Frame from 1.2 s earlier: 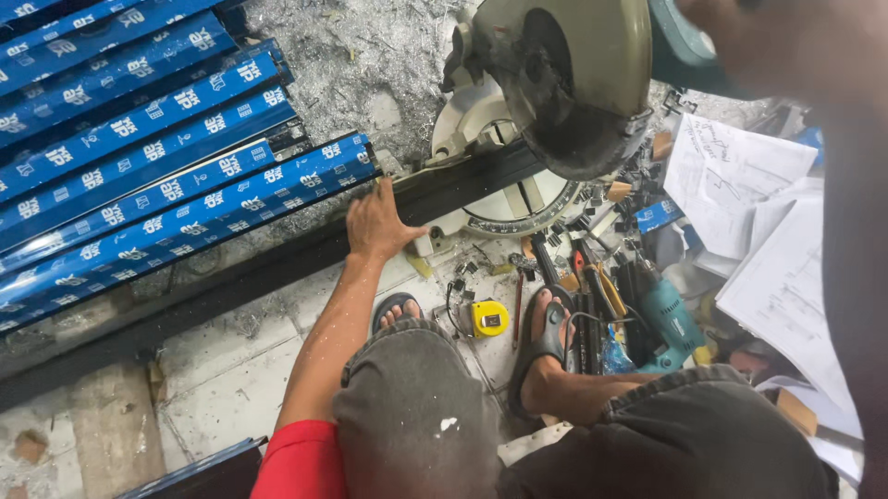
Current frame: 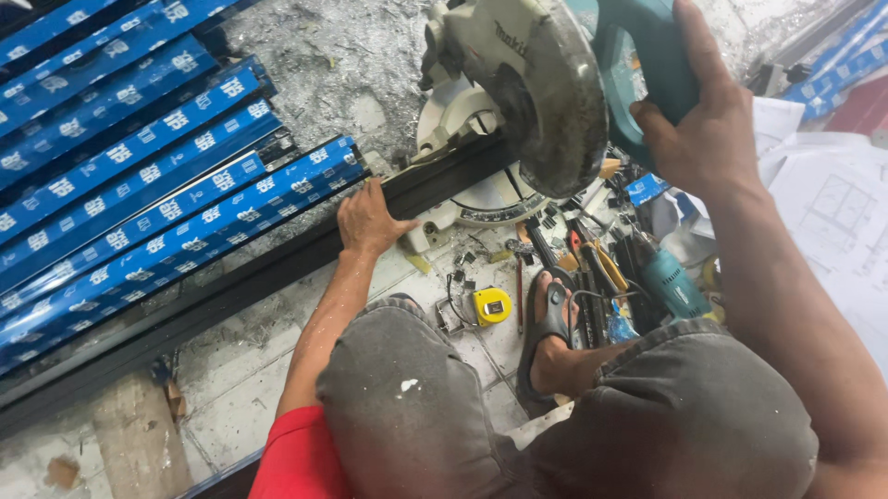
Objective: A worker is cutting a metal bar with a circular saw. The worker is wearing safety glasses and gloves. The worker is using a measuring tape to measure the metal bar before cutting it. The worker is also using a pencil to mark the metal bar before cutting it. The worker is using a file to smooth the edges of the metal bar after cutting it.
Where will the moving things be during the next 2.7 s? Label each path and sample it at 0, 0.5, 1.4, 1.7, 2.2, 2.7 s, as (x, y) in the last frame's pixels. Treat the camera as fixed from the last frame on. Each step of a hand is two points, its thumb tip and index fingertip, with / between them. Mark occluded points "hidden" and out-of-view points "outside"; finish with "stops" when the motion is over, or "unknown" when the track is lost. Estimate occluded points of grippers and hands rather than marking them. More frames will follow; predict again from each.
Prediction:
right hand: (641, 106)/(686, 1) (641, 115)/(681, 13) (635, 131)/(674, 47) (633, 134)/(674, 51) stops

